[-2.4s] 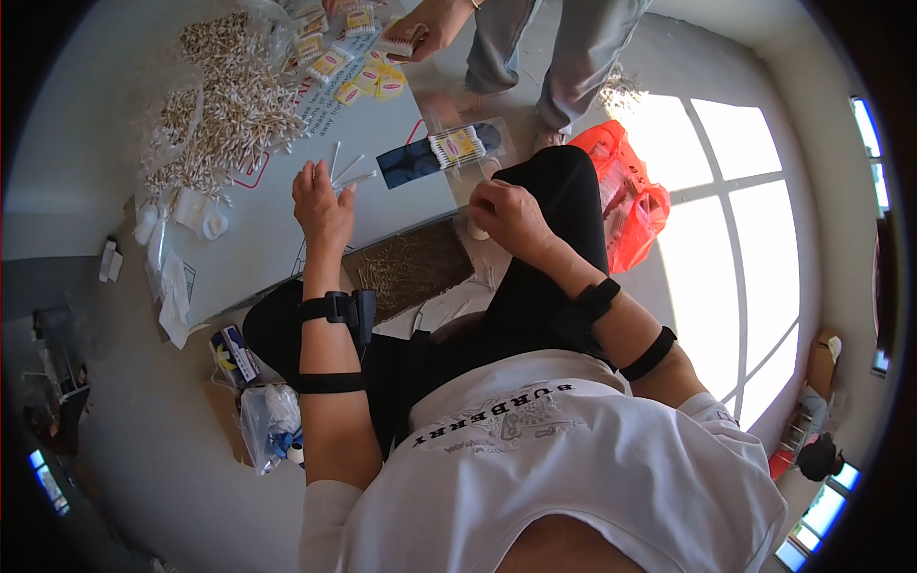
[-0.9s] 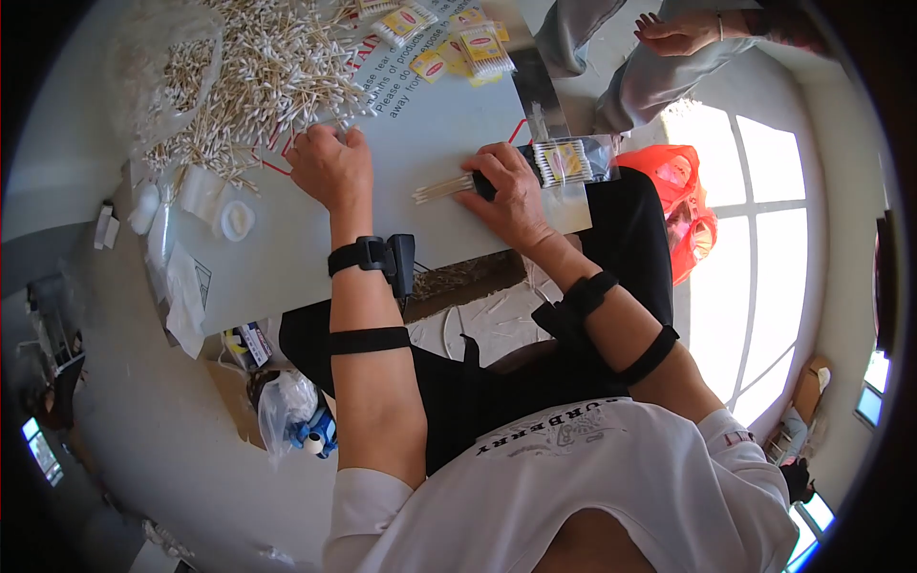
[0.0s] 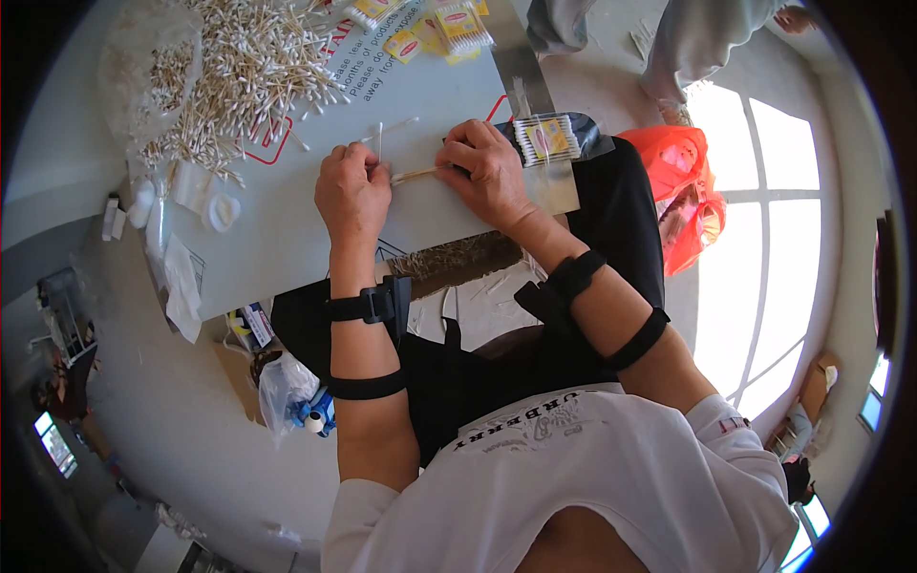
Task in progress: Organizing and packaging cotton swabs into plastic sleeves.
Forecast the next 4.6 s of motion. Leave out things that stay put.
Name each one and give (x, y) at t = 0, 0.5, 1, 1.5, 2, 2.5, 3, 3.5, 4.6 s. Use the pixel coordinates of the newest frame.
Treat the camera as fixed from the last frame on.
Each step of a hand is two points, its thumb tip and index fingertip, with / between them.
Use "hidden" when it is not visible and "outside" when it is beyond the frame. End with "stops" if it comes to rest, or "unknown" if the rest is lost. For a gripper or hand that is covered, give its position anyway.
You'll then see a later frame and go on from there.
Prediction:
left hand: (375, 167)/(370, 164) (391, 158)/(387, 133) (447, 208)/(417, 150) unknown
right hand: (445, 174)/(451, 165) (450, 175)/(454, 158) (454, 165)/(451, 151) (446, 176)/(447, 167) (443, 174)/(440, 156) (442, 138)/(439, 127) (440, 142)/(440, 142) stops

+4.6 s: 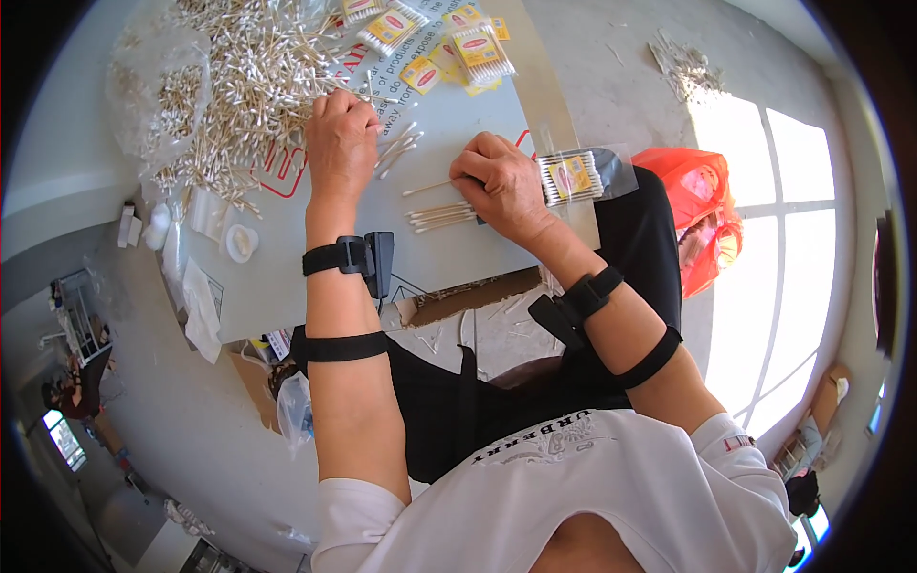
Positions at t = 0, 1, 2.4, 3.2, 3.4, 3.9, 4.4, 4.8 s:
single cotton swab: (434, 186) (443, 190) (457, 205) hidden hidden hidden hidden hidden
small loose bunch of cotton swabs: (398, 149) (398, 149) (398, 149) (408, 151) stops
left hand: (371, 126)/(377, 117) (419, 171)/(376, 126) unknown
right hand: (463, 180)/(464, 177) (463, 182)/(467, 182) (482, 223)/(485, 208) (466, 174)/(464, 152) (471, 176)/(474, 163) (471, 174)/(475, 167) (488, 221)/(487, 212) (484, 221)/(484, 211)

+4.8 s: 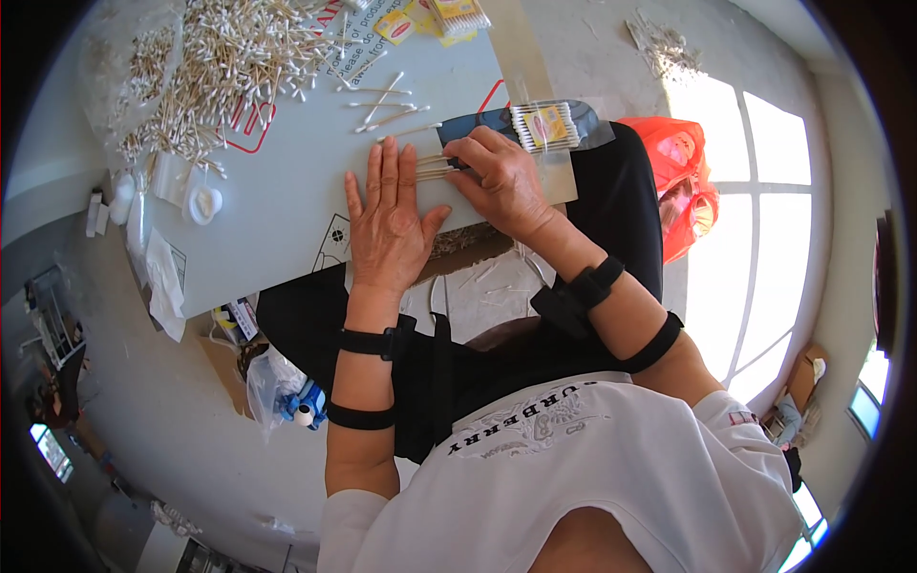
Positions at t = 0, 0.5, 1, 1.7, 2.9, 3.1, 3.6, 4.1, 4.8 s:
row of cotton swabs: (423, 169) (425, 169) (422, 170) (423, 168) (422, 169) (422, 169) (422, 170) (423, 169) (419, 142)
small loose bunch of cotton swabs: (384, 105) (389, 107) (389, 109) (409, 126) (405, 127) (405, 127) (408, 130) (412, 125) hidden
left hand: (443, 206)/(409, 146) (440, 202)/(401, 142) (427, 175)/(389, 124) (424, 176)/(389, 124) unknown
right hand: (455, 173)/(456, 163) (436, 126)/(436, 108) (416, 113)/(415, 97) (405, 78)/(400, 71) (399, 92)/(395, 84) (405, 111)/(407, 106) (368, 85)/(376, 75) (396, 76)/(401, 76) (460, 123)/(452, 93)

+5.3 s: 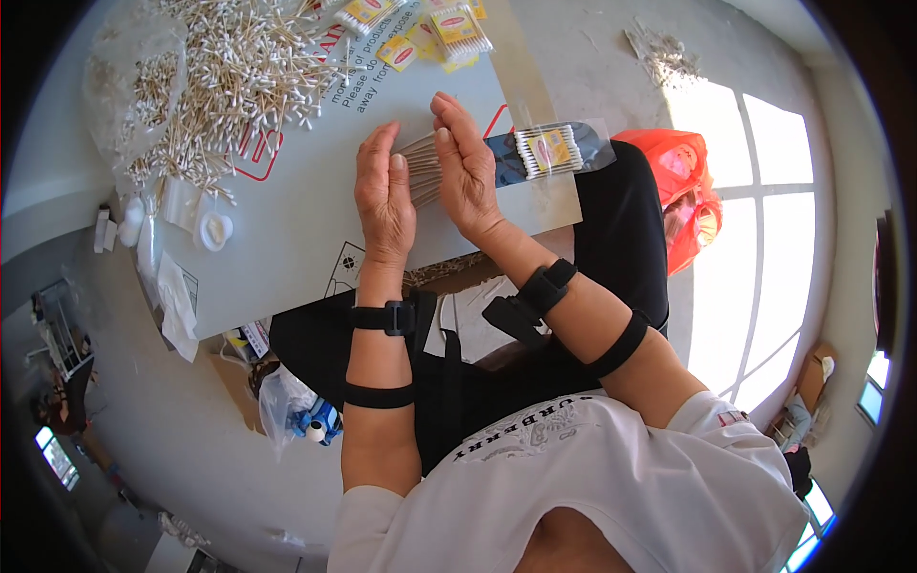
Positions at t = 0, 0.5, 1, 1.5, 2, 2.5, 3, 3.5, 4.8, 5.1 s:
row of cotton swabs: (421, 169) (429, 171) (428, 175) (429, 174) (427, 179) (430, 182) (434, 171) (438, 172) stops
left hand: (398, 152)/(393, 122) (436, 185)/(399, 138) (433, 184)/(384, 143) (415, 169)/(374, 127) (457, 213)/(412, 155) (463, 222)/(415, 161) stops
right hand: (441, 130)/(435, 99) (448, 132)/(437, 111) (463, 142)/(453, 119) (452, 148)/(446, 115) (445, 203)/(426, 155) (447, 197)/(427, 160) (451, 172)/(444, 157) (460, 183)/(450, 169) (462, 162)/(465, 161) (467, 169)/(470, 166)

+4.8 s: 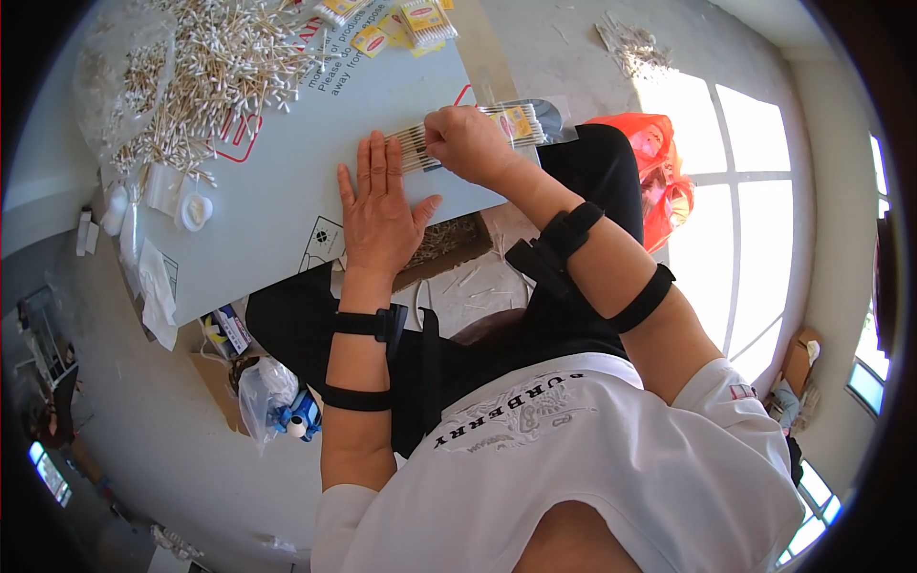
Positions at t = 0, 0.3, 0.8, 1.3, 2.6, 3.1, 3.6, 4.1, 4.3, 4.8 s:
row of cotton swabs: (413, 149) (413, 148) (414, 149) (414, 146) (402, 152) (418, 145) (444, 139) (469, 135) stops
right hand: (432, 142)/(435, 141) (437, 149)/(440, 146) (441, 145)/(445, 143) (440, 143)/(444, 141) (430, 172)/(419, 129) unknown

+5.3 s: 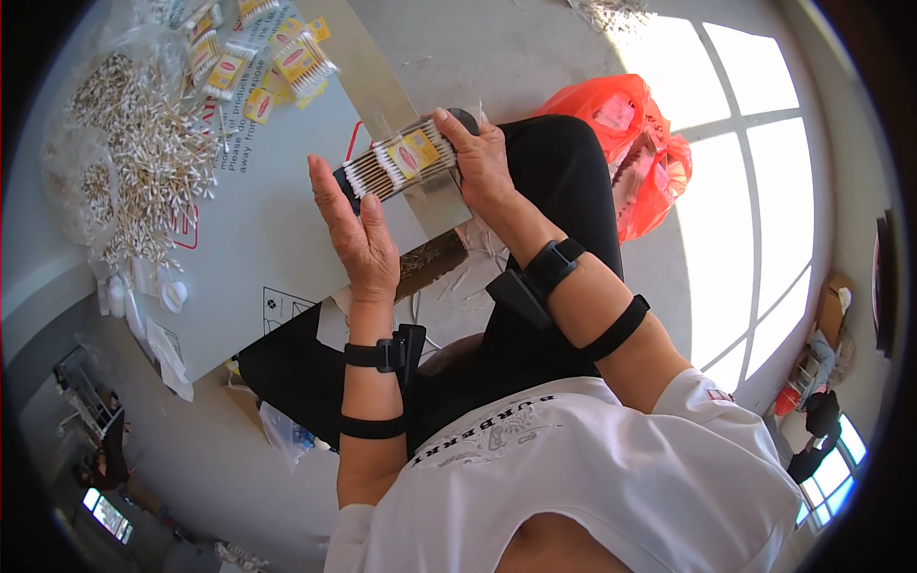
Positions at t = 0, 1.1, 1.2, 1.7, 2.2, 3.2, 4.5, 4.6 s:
row of cotton swabs: (372, 173) (377, 173) hidden hidden hidden (398, 161) stops
left hand: (369, 192)/(320, 157) (330, 173)/(316, 137) unknown

